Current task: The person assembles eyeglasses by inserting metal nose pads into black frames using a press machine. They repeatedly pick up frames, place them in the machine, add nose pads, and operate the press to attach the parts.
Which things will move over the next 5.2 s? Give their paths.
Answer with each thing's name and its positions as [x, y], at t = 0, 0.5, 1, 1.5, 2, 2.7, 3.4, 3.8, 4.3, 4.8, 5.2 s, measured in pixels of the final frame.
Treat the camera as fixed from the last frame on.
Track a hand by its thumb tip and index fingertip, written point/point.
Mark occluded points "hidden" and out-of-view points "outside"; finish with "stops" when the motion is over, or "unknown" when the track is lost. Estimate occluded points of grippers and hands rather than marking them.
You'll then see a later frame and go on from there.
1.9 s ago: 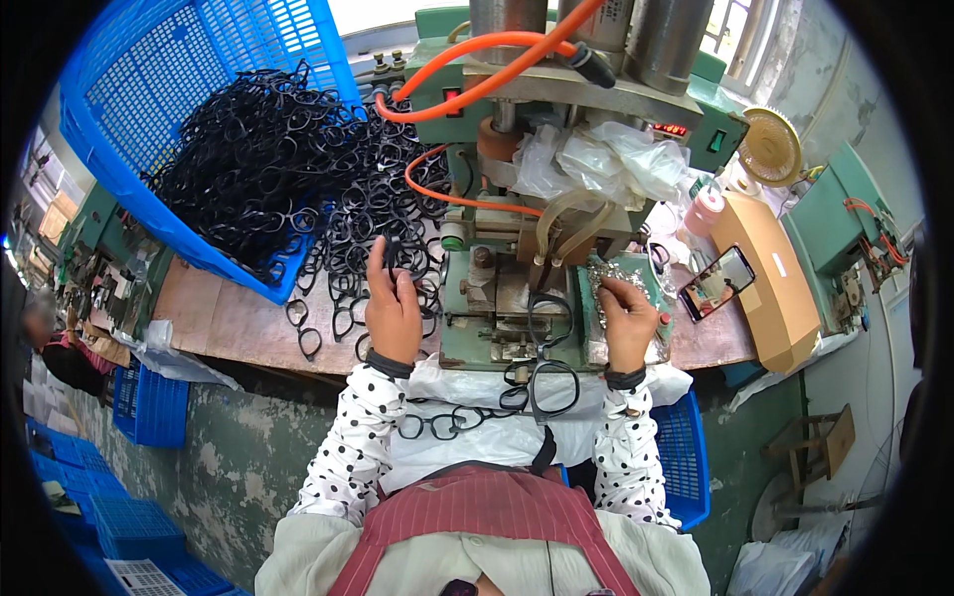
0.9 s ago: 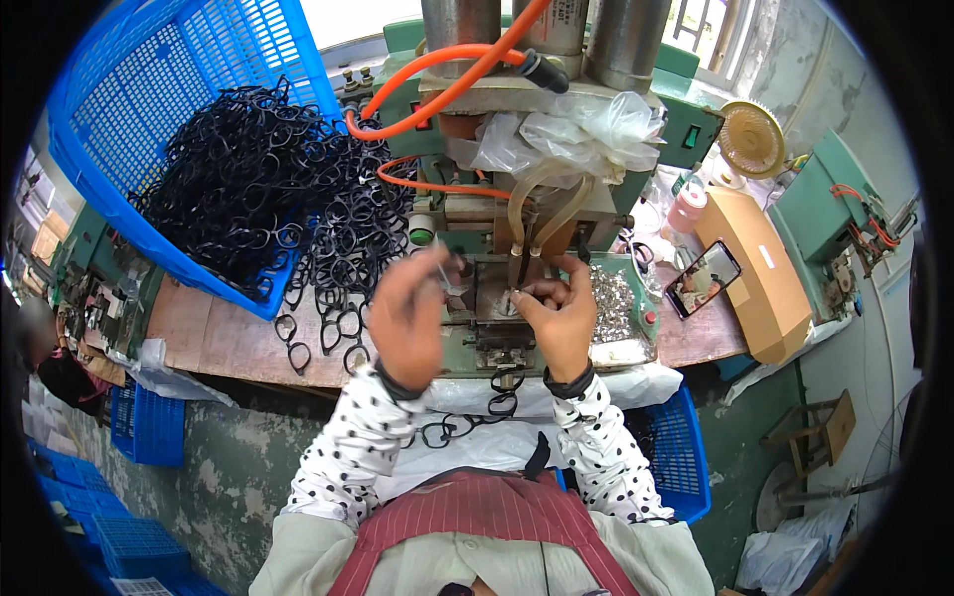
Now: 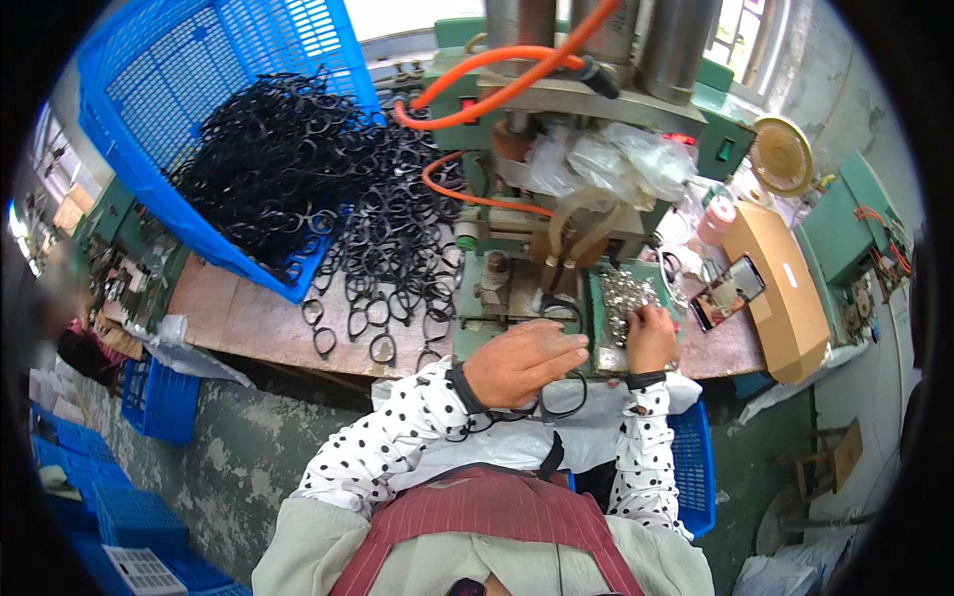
black eyeglass frame: hidden hidden hidden [559, 333] [536, 378] [561, 359] [559, 357] [559, 357] [559, 357] hidden hidden
black eyeglass frame: hidden hidden hidden hidden hidden hidden hidden hidden [392, 250] [495, 313] [560, 358]
left hand: [546, 371]/[583, 353] [460, 328]/[469, 313] [402, 287]/[407, 275] [546, 355]/[570, 337] [537, 376]/[553, 360] [549, 371]/[583, 354] [411, 248]/[389, 247] [402, 265]/[390, 265] [390, 244]/[395, 248] [502, 336]/[517, 317] [550, 367]/[577, 352]
right hand: [631, 315]/[639, 312] [646, 309]/[649, 306] [640, 315]/[641, 306] [579, 310]/[577, 294] [549, 289]/[579, 258] [646, 306]/[657, 299] [635, 312]/[635, 309] [626, 302]/[625, 294] [567, 305]/[588, 282] [550, 289]/[582, 256] [647, 305]/[659, 295]

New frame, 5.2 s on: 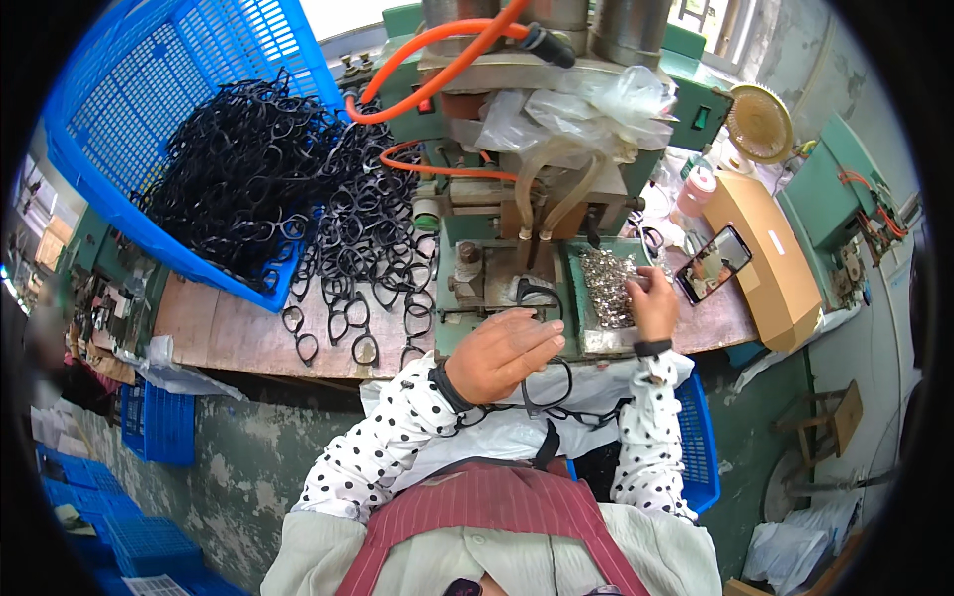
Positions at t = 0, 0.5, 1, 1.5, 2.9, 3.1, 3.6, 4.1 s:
black eyeglass frame: hidden hidden hidden hidden [426, 224] [430, 224] [543, 350] [546, 348]
left hand: [533, 356]/[559, 340] [528, 360]/[560, 338] [381, 362]/[389, 358] [414, 301]/[423, 289] [426, 229]/[437, 214] [431, 233]/[439, 219] [533, 362]/[566, 348] [540, 363]/[567, 344]
right hand: [630, 282]/[642, 271] [633, 288]/[636, 289] [625, 288]/[627, 284] [621, 281]/[623, 270] [520, 281]/[549, 249] [521, 277]/[554, 246] [644, 267]/[657, 252] [618, 290]/[624, 290]

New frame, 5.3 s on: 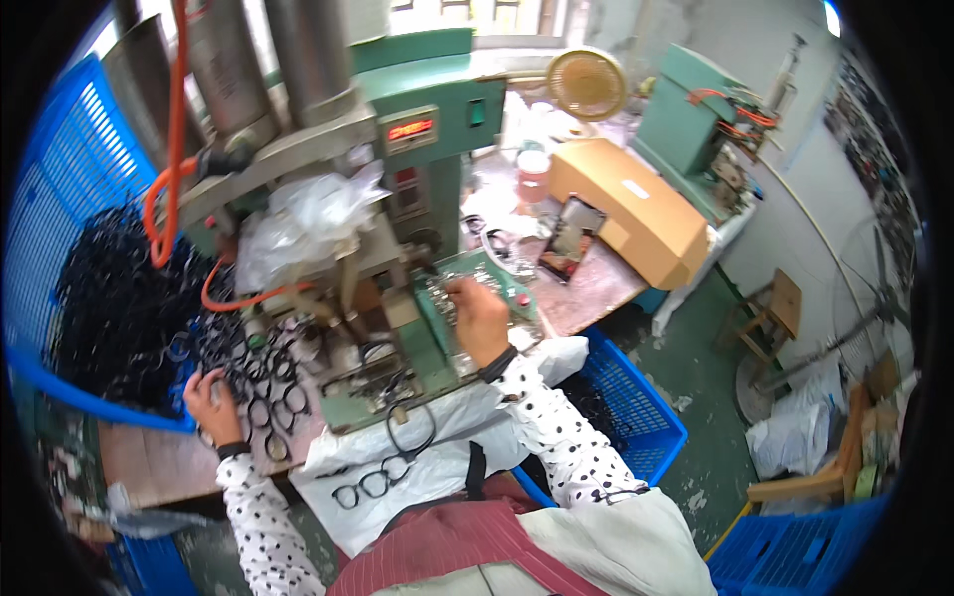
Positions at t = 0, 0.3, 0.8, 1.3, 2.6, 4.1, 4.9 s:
black eyeglass frame: hidden [252, 374] [282, 328] [431, 387] [438, 380] hidden hidden
black eyeglass frame: hidden hidden hidden hidden [239, 351] [280, 308] [420, 391]
left hand: [215, 378]/[212, 370] [252, 379]/[255, 375] [270, 338]/[274, 323] [409, 404]/[418, 380] [247, 348]/[245, 356] [269, 329]/[270, 314] [407, 406]/[422, 380]
right hand: [456, 297]/[454, 288] [418, 319]/[412, 304] [372, 334]/[390, 289] [494, 290]/[505, 270] [488, 299]/[485, 293] [373, 325]/[397, 282] [492, 314]/[501, 309]

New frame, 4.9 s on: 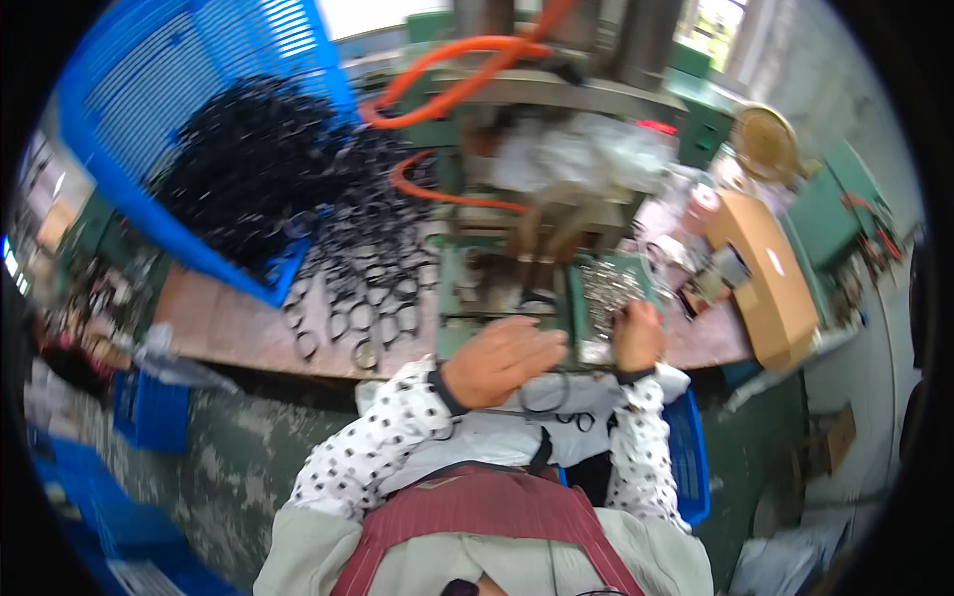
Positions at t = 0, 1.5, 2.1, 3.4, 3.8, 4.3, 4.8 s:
black eyeglass frame: hidden [433, 290] [440, 233] [534, 356] stops
left hand: [526, 368]/[558, 349] [421, 291]/[418, 276] [432, 244]/[438, 236] [535, 367]/[562, 349] [424, 334]/[429, 319] [380, 307]/[378, 284] [544, 371]/[552, 338]
right hand: [615, 314]/[625, 313] [563, 290]/[566, 278] [516, 290]/[544, 263] [622, 303]/[628, 301] [632, 300]/[633, 291] [605, 292]/[605, 283] [542, 298]/[563, 274]

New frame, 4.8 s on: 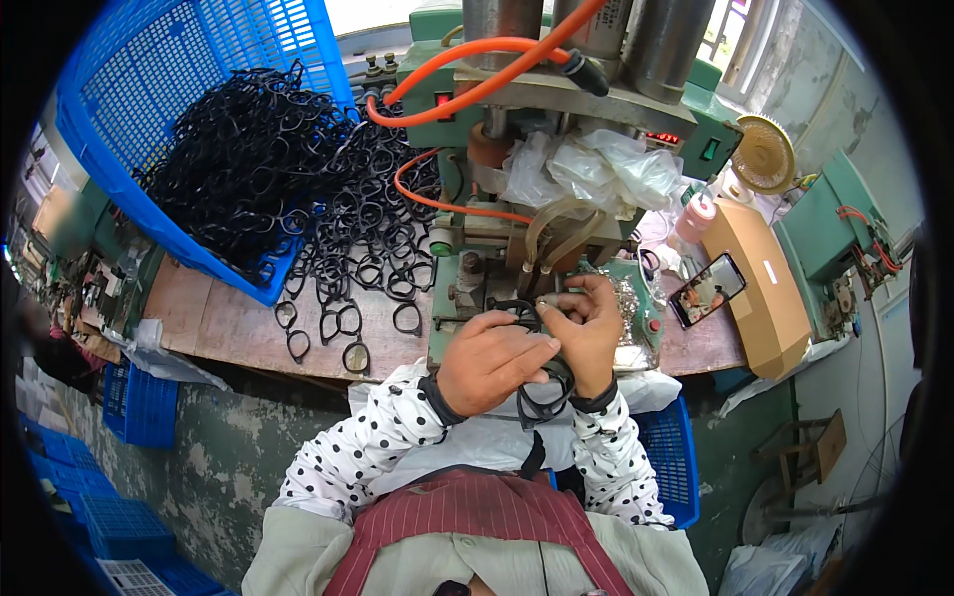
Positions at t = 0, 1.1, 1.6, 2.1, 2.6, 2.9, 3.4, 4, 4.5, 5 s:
black eyeglass frame: [529, 340] [545, 359] [541, 360] [541, 360] [541, 360] hidden hidden hidden hidden hidden
black eyeglass frame: hidden [344, 333] [344, 333] [330, 303] [405, 283] [459, 295] [518, 346] [541, 360] stops
left hand: [543, 379]/[554, 346] [548, 387]/[571, 358] [373, 326]/[356, 315] [344, 310]/[339, 302] [415, 288]/[405, 278] [434, 296]/[435, 282] [502, 349]/[523, 327] [532, 372]/[559, 357] [371, 265]/[371, 263] [353, 317]/[362, 311]
right hand: [544, 304]/[566, 281] [620, 310]/[624, 307] [629, 306]/[632, 303] [623, 306]/[628, 307] [578, 294]/[580, 286] [537, 298]/[556, 279] [539, 289]/[569, 263] [616, 307]/[622, 305] [634, 302]/[635, 294] [611, 309]/[609, 298]

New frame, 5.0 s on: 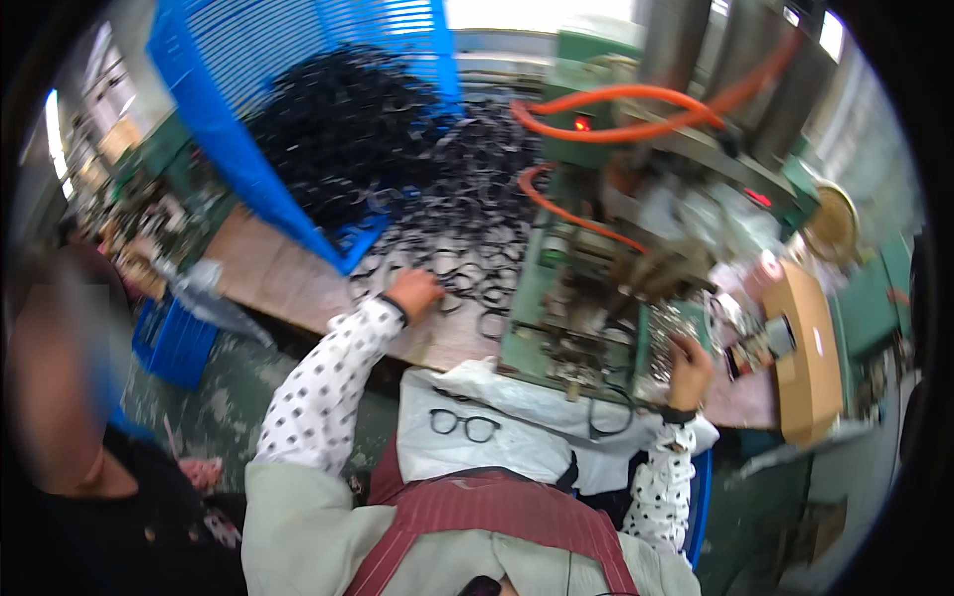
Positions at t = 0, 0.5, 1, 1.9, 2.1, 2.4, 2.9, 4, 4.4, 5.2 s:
black eyeglass frame: hidden [455, 245] [619, 374] [618, 384] [618, 384] [618, 384] [618, 384] hidden hidden hidden
black eyeglass frame: hidden hidden hidden hidden hidden hidden [607, 357] [612, 379] stops
left hand: [425, 304]/[435, 300] [458, 249]/[453, 245] [594, 393]/[624, 380] [505, 300]/[518, 289] [474, 286]/[483, 282] [474, 267]/[482, 260] [598, 377]/[620, 356] [600, 407]/[633, 389] [443, 251]/[412, 239] [489, 275]/[493, 254]
right hand: [673, 347]/[673, 337] [615, 329]/[637, 309] [646, 317]/[671, 296] [675, 345]/[682, 347] [675, 348]/[676, 341] [664, 339]/[666, 328] [624, 327]/[649, 309] [676, 348]/[679, 348] [685, 348]/[688, 346] [651, 327]/[652, 315]

